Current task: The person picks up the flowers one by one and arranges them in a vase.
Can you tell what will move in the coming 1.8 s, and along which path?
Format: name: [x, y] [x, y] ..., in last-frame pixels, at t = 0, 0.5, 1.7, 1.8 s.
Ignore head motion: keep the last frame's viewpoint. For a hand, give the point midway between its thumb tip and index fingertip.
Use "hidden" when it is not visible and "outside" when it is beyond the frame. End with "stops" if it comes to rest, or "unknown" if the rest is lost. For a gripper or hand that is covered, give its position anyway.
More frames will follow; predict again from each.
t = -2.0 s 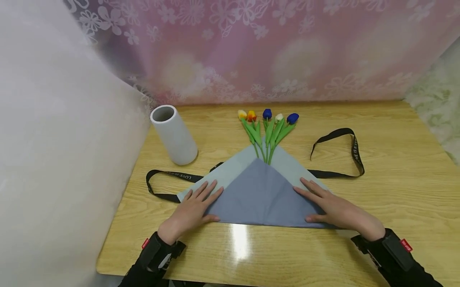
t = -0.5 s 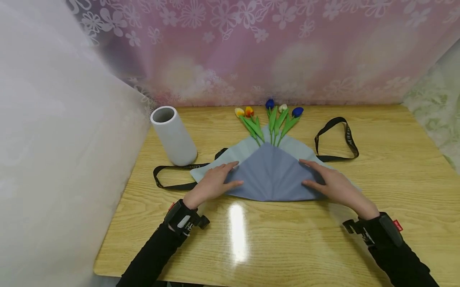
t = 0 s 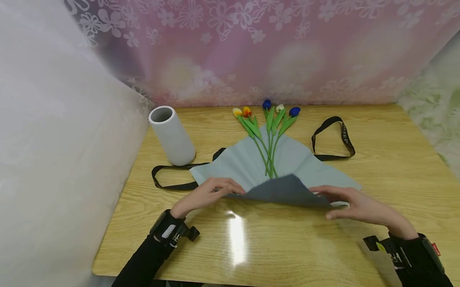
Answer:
grey-blue wrapping paper: [273, 177] [273, 201] stops
left hand: [243, 192] [248, 197] [171, 142] [164, 129]
right hand: [318, 201] [309, 193] [246, 147] [220, 136]

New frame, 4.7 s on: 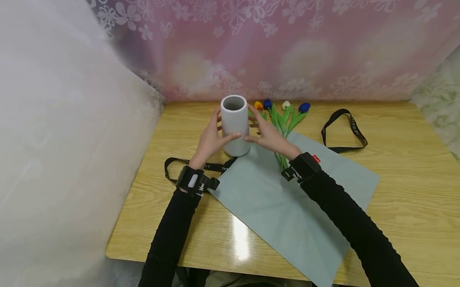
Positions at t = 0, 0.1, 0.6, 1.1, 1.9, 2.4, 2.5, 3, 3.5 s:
blue tulip: [288, 132] [288, 132] [288, 132] [287, 130] [291, 133] [294, 135] [294, 135] [290, 132] [281, 114]
right hand: [250, 120] [259, 115] [291, 125] [292, 137] [294, 137] [298, 138] [298, 138] [293, 132] [285, 117]

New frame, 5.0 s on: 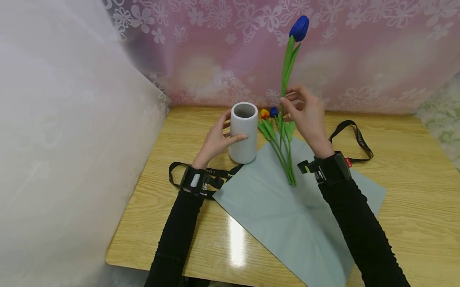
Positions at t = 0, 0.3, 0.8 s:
blue tulip: [283, 93] [289, 74] [301, 41]
right hand: [285, 97] [290, 78] [301, 42]

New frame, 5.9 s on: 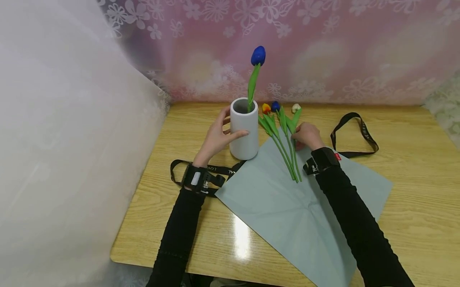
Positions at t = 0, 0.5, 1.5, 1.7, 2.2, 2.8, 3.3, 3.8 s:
white tulip: [293, 135] [296, 135] [292, 116] [293, 110] [297, 90] [303, 60] [314, 30] [290, 37]
right hand: [297, 139] [298, 136] [295, 113] [295, 107] [297, 90] [301, 62] [313, 31] [290, 39]

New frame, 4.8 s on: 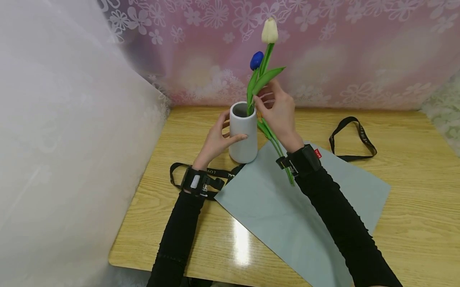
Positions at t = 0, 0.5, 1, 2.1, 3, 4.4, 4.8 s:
white tulip: [256, 86] [251, 96] [250, 99] stops
blue tulip: hidden hidden [289, 144] [289, 144] [288, 136] [290, 131] [294, 122]
right hand: [259, 90] [256, 101] [267, 92] [289, 120] [289, 138] [290, 130] [290, 123]

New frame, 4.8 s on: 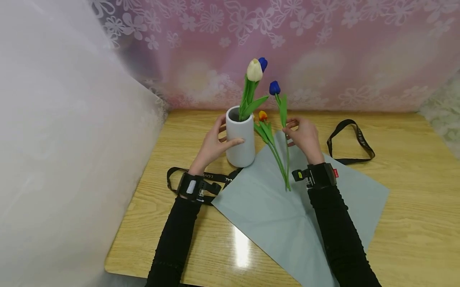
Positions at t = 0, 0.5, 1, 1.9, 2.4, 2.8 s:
blue tulip: [285, 130] [286, 125] [289, 120] hidden hidden [268, 66]
right hand: [287, 126] [286, 121] [287, 115] [294, 104] [291, 92] [290, 60]

